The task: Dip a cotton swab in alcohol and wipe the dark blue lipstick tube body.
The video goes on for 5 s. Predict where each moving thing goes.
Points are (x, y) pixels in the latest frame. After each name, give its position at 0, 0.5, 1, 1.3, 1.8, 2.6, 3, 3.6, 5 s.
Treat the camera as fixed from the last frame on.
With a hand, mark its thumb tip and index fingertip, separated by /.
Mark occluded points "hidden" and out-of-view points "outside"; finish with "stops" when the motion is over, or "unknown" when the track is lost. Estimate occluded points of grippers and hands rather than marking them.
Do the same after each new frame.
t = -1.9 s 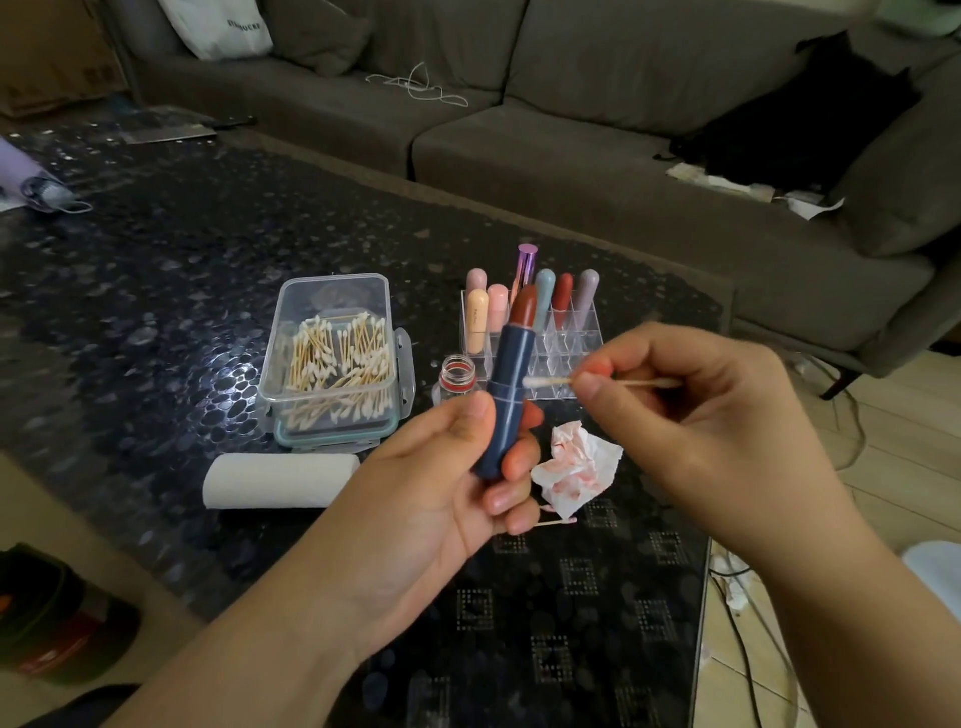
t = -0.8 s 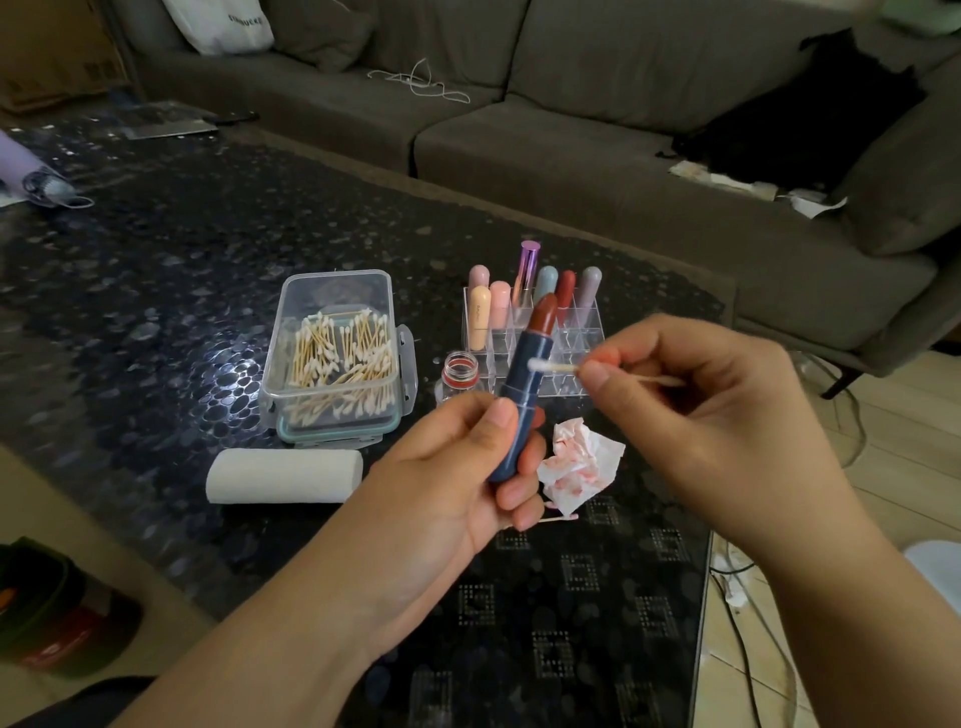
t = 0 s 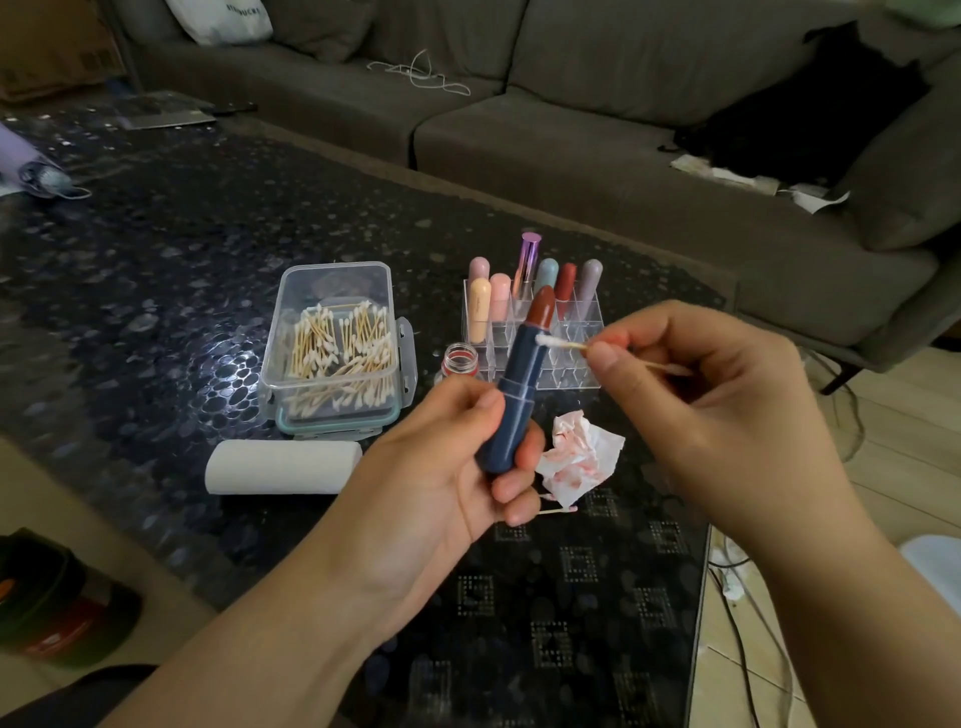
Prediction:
dark blue lipstick: (518, 381) (521, 386) (526, 385) (524, 386) (524, 389) (508, 386) (509, 386) (494, 377) (535, 372)
wooden cotton swab: (613, 356) (601, 372) (596, 388) (601, 387) (612, 358) (606, 357) (586, 390) (591, 362) (604, 358)
left hand: (502, 400)/(522, 414) (520, 418)/(533, 417) (529, 422)/(539, 410) (533, 422)/(537, 408) (551, 447)/(546, 394) (541, 431)/(506, 405) (551, 430)/(503, 409) (540, 424)/(504, 396) (523, 405)/(564, 414)
right hand: (582, 358)/(585, 377) (568, 371)/(575, 390) (565, 382)/(574, 408) (569, 383)/(579, 406) (586, 360)/(584, 378) (571, 358)/(576, 379) (550, 381)/(561, 411) (582, 349)/(567, 383) (585, 357)/(593, 373)

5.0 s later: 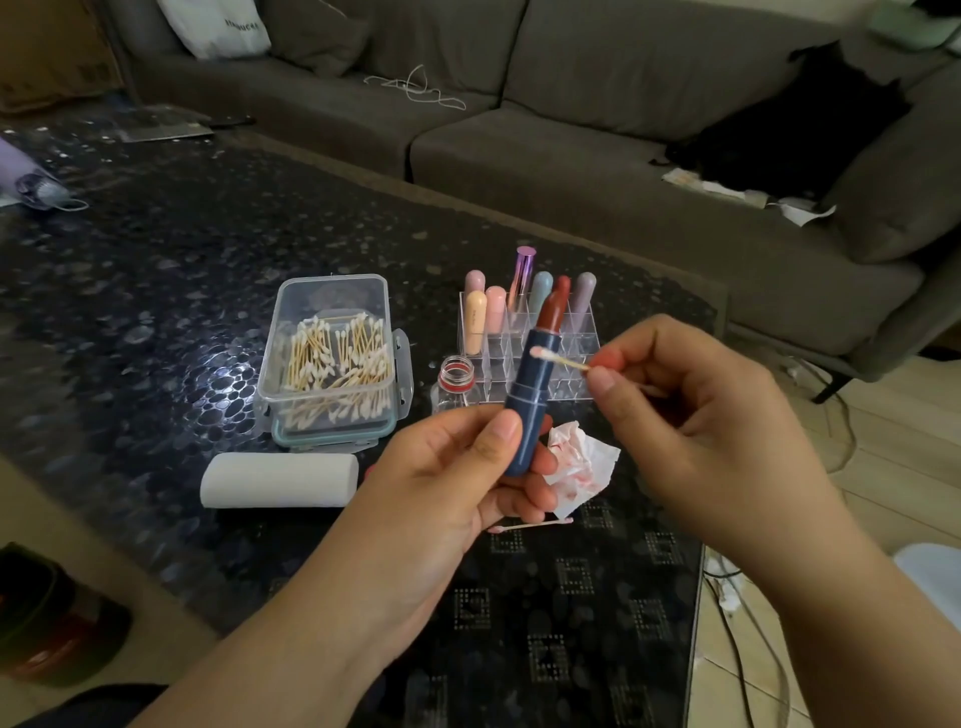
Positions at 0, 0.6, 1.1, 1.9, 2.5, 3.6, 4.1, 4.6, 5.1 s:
dark blue lipstick: (530, 386) (534, 388) (511, 391) (509, 401) (513, 406) (524, 389) (526, 399) stops
wooden cotton swab: (598, 372) (609, 364) (594, 388) (581, 395) (594, 387) (587, 384) (585, 397) (587, 415) (592, 418)
left hand: (518, 419)/(559, 427) (526, 428)/(556, 426) (525, 431)/(521, 423) (532, 440)/(500, 436) (534, 447)/(496, 432) (513, 420)/(545, 425) (541, 435)/(549, 427) (524, 406)/(569, 440) (523, 436)/(570, 445)
right hand: (579, 371)/(587, 387) (584, 370)/(592, 389) (569, 392)/(582, 415) (558, 395)/(566, 421) (569, 390)/(577, 415) (574, 391)/(572, 405) (568, 399)/(570, 413) (569, 416)/(569, 430) (573, 415)/(578, 433)

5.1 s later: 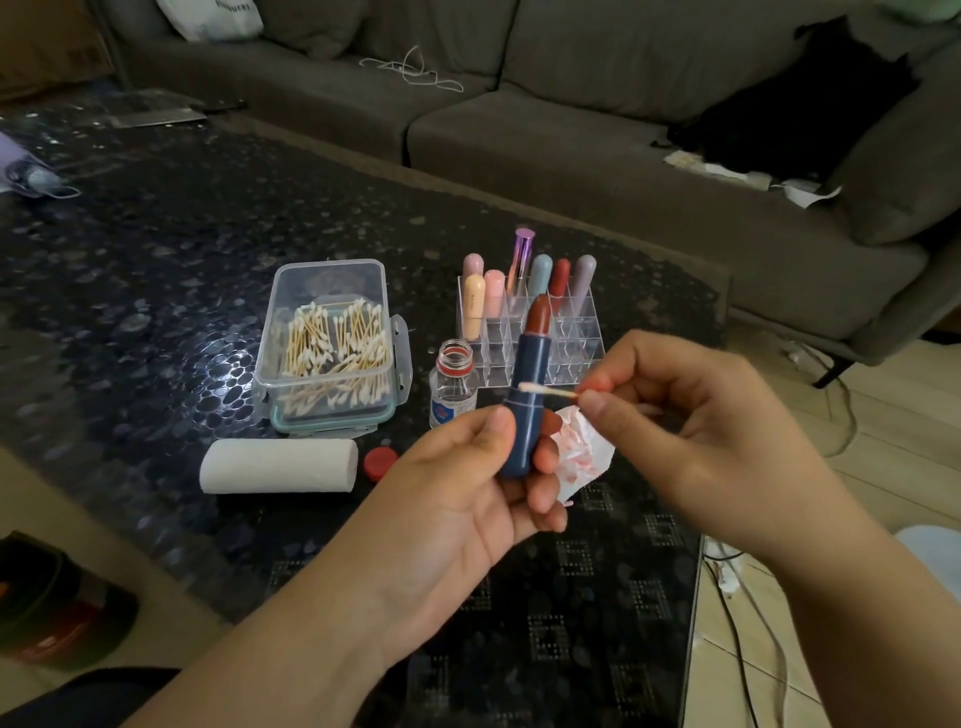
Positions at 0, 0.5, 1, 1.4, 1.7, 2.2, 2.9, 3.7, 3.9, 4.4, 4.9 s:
wooden cotton swab: (592, 398) (602, 369) (604, 368) (596, 392) (588, 397) (594, 385) (600, 375) (595, 375) (587, 398) (596, 387) (599, 393)
left hand: (522, 417)/(570, 426) (543, 436)/(558, 435) (534, 401)/(570, 426) (550, 416)/(556, 431) (520, 416)/(574, 435) (539, 434)/(546, 433) (540, 436)/(554, 429) (542, 433)/(545, 433) (530, 422)/(567, 433) (545, 432)/(565, 429) (521, 410)/(580, 435)
right hand: (572, 396)/(577, 413) (582, 368)/(589, 392) (588, 373)/(581, 392) (573, 384)/(576, 408) (575, 393)/(574, 416) (579, 389)/(574, 406) (578, 373)/(580, 396) (575, 378)/(575, 398) (576, 395)/(569, 417) (585, 383)/(576, 408) (586, 390)/(574, 411)

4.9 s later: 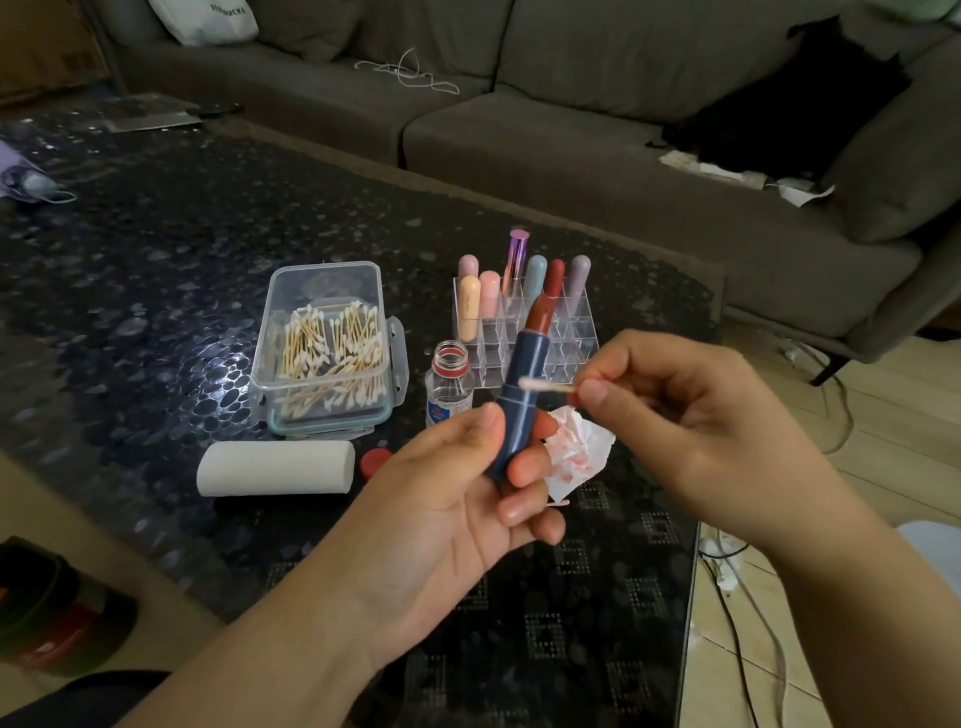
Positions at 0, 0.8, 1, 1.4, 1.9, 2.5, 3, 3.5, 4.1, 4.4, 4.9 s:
dark blue lipstick: (520, 387) (515, 388) (507, 387) (507, 389) (515, 391) (503, 402) (514, 402) (525, 400) (513, 389) (502, 384) (500, 385)
wooden cotton swab: (590, 392) (578, 405) (590, 386) (589, 400) (570, 402) (568, 416) (584, 415) (593, 416) (581, 415) stops
left hand: (514, 410)/(572, 434) (514, 409)/(563, 428) (507, 406)/(558, 424) (504, 407)/(553, 427) (516, 390)/(561, 416) (536, 445)/(531, 426) (567, 456)/(573, 429) (556, 445)/(530, 436) (534, 426)/(544, 426) (498, 399)/(553, 415) (545, 439)/(515, 415)
right hand: (578, 389)/(566, 410) (563, 402)/(554, 424) (565, 387)/(566, 405) (567, 406)/(573, 418) (558, 413)/(561, 422) (548, 429)/(557, 442) (563, 430)/(571, 442) (572, 429)/(582, 442) (560, 431)/(572, 446) (565, 420)/(576, 437) (557, 425)/(566, 435)

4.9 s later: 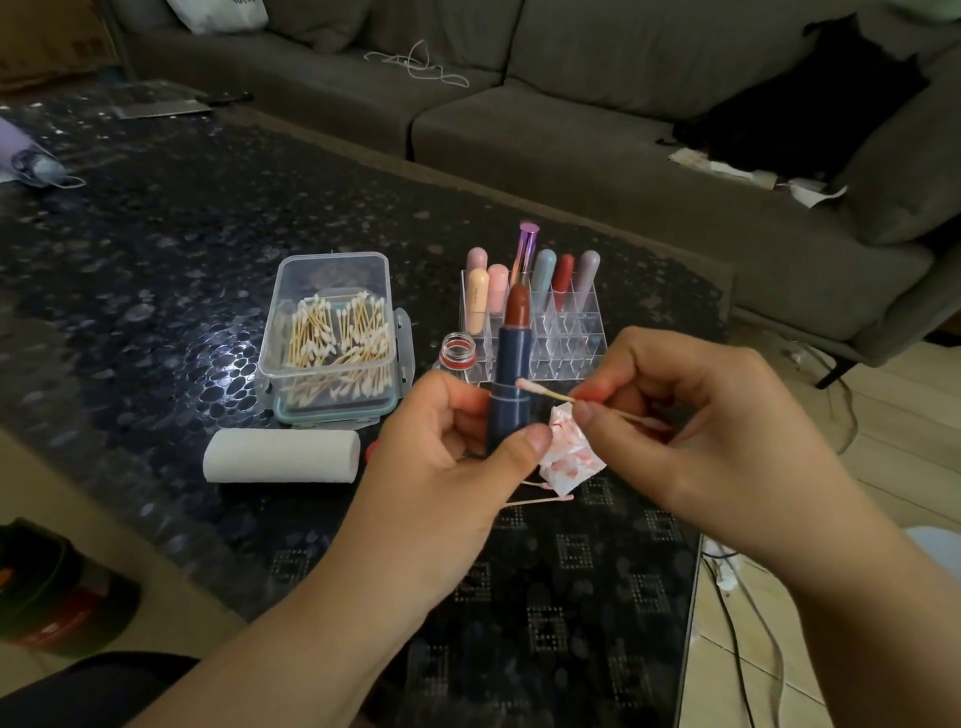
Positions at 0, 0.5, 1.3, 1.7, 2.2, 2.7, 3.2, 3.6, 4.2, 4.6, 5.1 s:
dark blue lipstick: (510, 377) (521, 381) (534, 371) (530, 372) (540, 374) (531, 376) (544, 383) (536, 387) (533, 385) stops
wooden cotton swab: (590, 405) (578, 402) (596, 394) (610, 385) (591, 391) (611, 392) (606, 392) (613, 395) (611, 396) (592, 398) (613, 401)
left hand: (554, 432)/(524, 408) (559, 434)/(516, 408) (529, 410)/(592, 410) (547, 421)/(560, 408) (547, 413)/(584, 405) (525, 403)/(589, 418) (543, 423)/(578, 431) (551, 433)/(574, 428) (535, 408)/(587, 431) (544, 426)/(568, 432) (552, 428)/(565, 430)
right hand: (568, 418)/(576, 428) (555, 415)/(568, 429) (587, 400)/(585, 416) (590, 388)/(592, 405) (579, 396)/(563, 417) (596, 390)/(580, 415) (593, 391)/(581, 417) (595, 391)/(590, 422) (589, 391)/(585, 422) (579, 397)/(571, 424) (594, 394)/(589, 428)

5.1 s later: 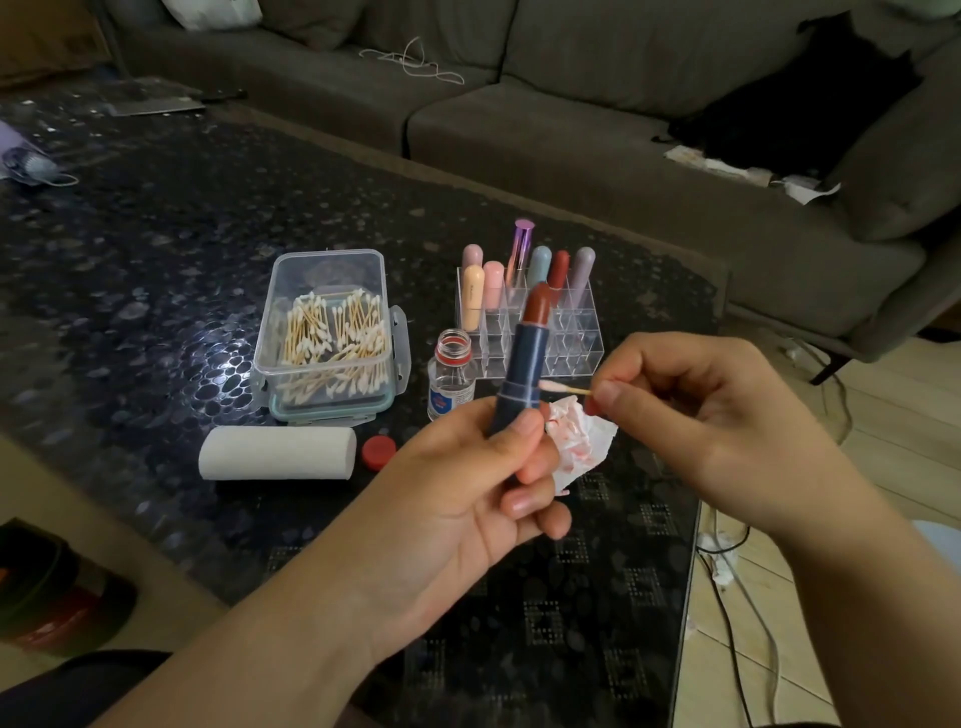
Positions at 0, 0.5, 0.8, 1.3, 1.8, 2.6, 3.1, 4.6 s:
wooden cotton swab: (607, 395) (607, 387) (600, 388) (597, 390) (601, 394) (588, 393) stops
left hand: (547, 422)/(559, 424) (533, 404)/(594, 431) (549, 418)/(574, 421) (528, 404)/(593, 424) (538, 423)/(546, 421) (514, 397)/(579, 424) (522, 411)/(559, 426) (544, 443)/(535, 406)
right hand: (588, 388)/(583, 421) (585, 381)/(579, 413) (583, 388)/(577, 417) (582, 392)/(587, 410) (582, 393)/(596, 415) (574, 396)/(584, 418) (560, 408)/(574, 425) (564, 405)/(577, 424)

